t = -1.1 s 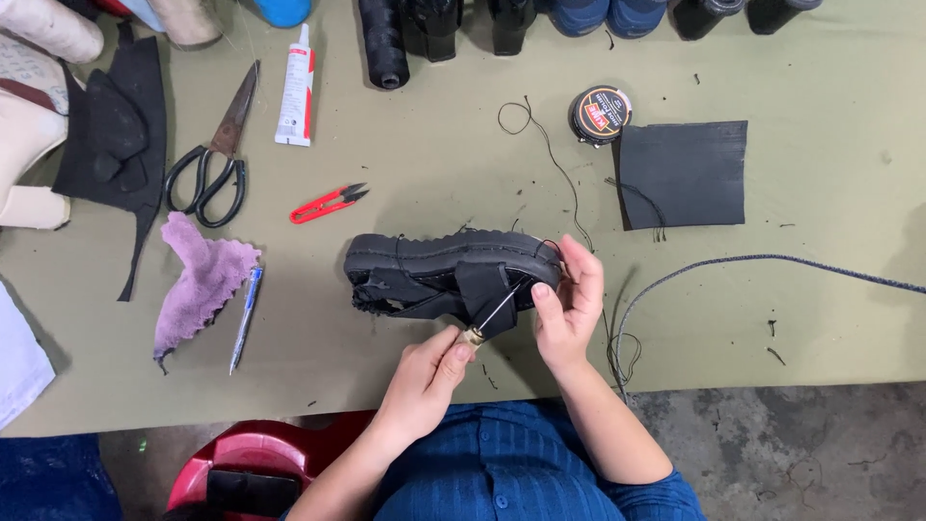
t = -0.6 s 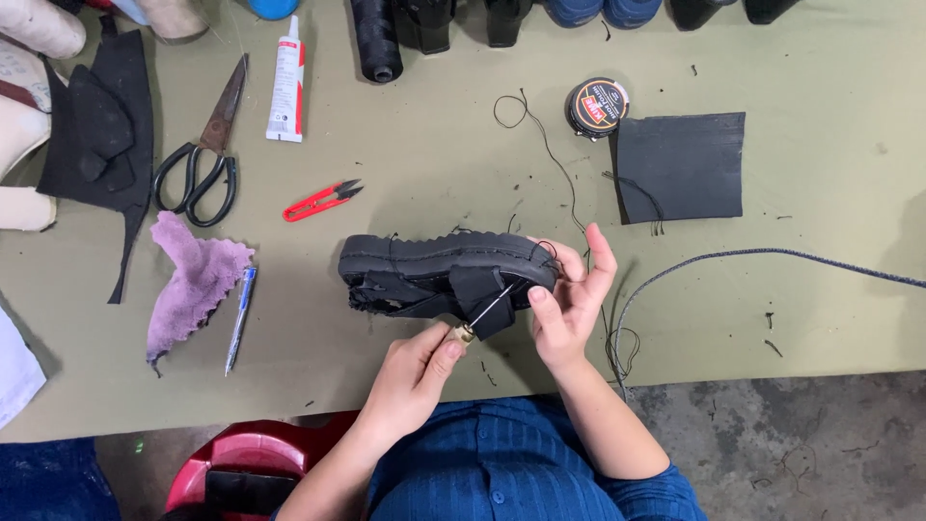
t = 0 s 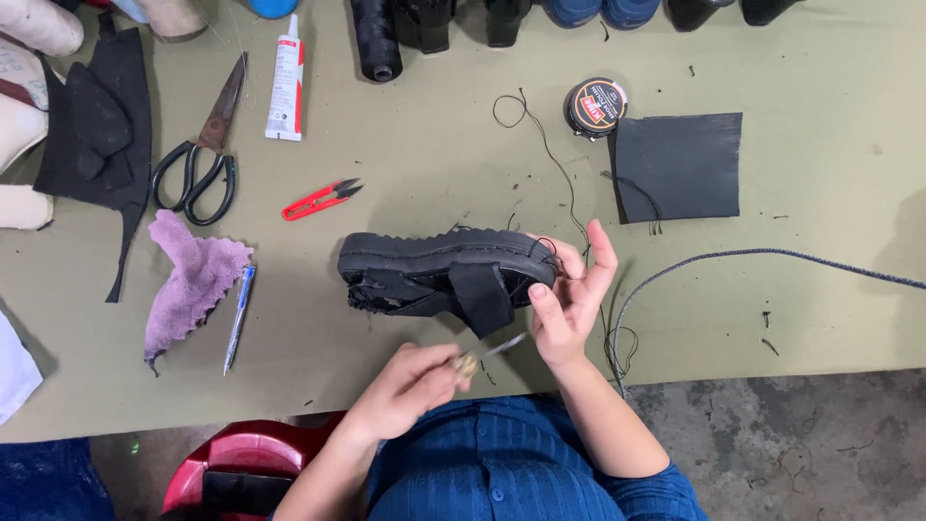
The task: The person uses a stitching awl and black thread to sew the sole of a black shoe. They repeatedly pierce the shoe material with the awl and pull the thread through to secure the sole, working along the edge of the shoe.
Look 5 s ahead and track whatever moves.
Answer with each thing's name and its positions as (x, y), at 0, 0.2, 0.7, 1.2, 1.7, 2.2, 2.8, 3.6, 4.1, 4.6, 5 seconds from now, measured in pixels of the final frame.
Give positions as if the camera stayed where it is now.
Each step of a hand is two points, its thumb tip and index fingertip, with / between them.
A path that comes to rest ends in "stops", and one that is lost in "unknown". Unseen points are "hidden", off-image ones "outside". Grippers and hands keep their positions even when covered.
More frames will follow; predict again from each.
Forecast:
black sandal shoe: (449, 274) (451, 272) (432, 296) (430, 295) (437, 273) (444, 268) (449, 262) (450, 266) (437, 211) (419, 215) (423, 204)
wooden-handled stitching awl: (469, 362) (322, 419) (426, 251) (479, 236) (483, 214) (492, 213) (489, 217) (489, 225) (440, 196) (464, 199) (460, 186)
black stitching thread: (550, 255) (550, 254) (523, 274) (526, 295) (539, 278) (573, 255) (587, 255) (597, 274) (597, 235) (543, 230) (548, 244)
left hand: (461, 368)/(457, 395) (333, 422)/(350, 377) (447, 264)/(443, 227) (478, 244)/(465, 246) (484, 228)/(468, 230) (495, 225)/(476, 230) (492, 228)/(467, 228) (492, 235)/(468, 231) (451, 189)/(447, 194) (454, 192)/(452, 195) (449, 181)/(446, 194)
right hand: (536, 286)/(593, 227) (537, 285)/(597, 227) (509, 311)/(564, 260) (524, 302)/(532, 307) (540, 266)/(535, 280) (657, 242)/(645, 273) (686, 242)/(685, 263) (722, 253)/(708, 279) (542, 262)/(536, 211) (572, 229)/(563, 258) (568, 234)/(561, 265)

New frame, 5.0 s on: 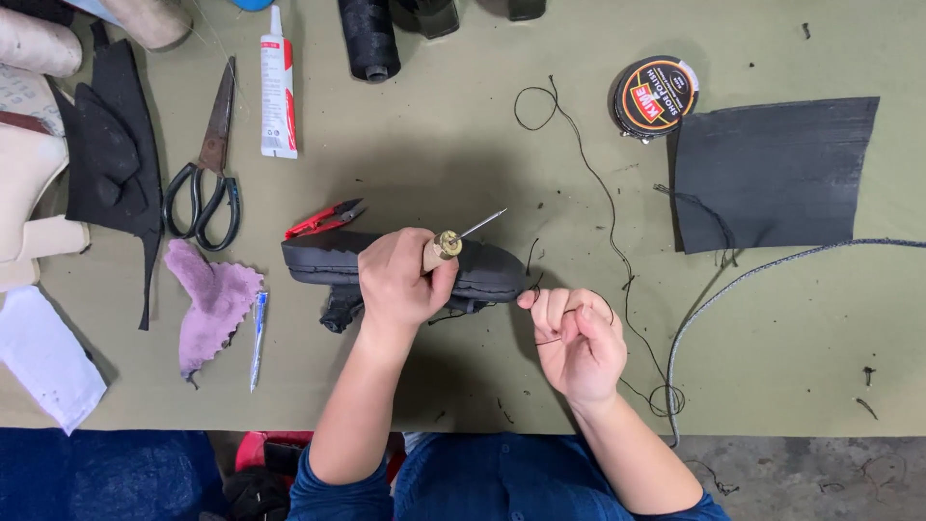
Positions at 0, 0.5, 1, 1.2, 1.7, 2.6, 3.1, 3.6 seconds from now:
black sandal shoe: (404, 272) (405, 270) (401, 278) (400, 282) (408, 277) (404, 278) (386, 294) (371, 301)
wooden-handled stitching awl: (449, 245) (441, 247) (443, 245) (440, 244) (435, 236) (433, 241) (407, 239) (401, 239)
black stitching thread: (557, 318) (559, 321) (590, 344) (582, 280) (566, 274) (550, 269) (613, 304) (612, 367)
left hand: (435, 241)/(433, 255) (435, 245)/(429, 256) (433, 246)/(423, 255) (437, 244)/(427, 258) (432, 236)/(428, 252) (434, 242)/(426, 254) (420, 251)/(398, 272) (415, 255)/(380, 276)
right hand: (583, 309)/(573, 344) (585, 306)/(577, 343) (626, 354)/(602, 375) (681, 245)/(657, 278) (600, 246)/(587, 280) (575, 239)/(565, 260) (725, 323)/(708, 331) outside

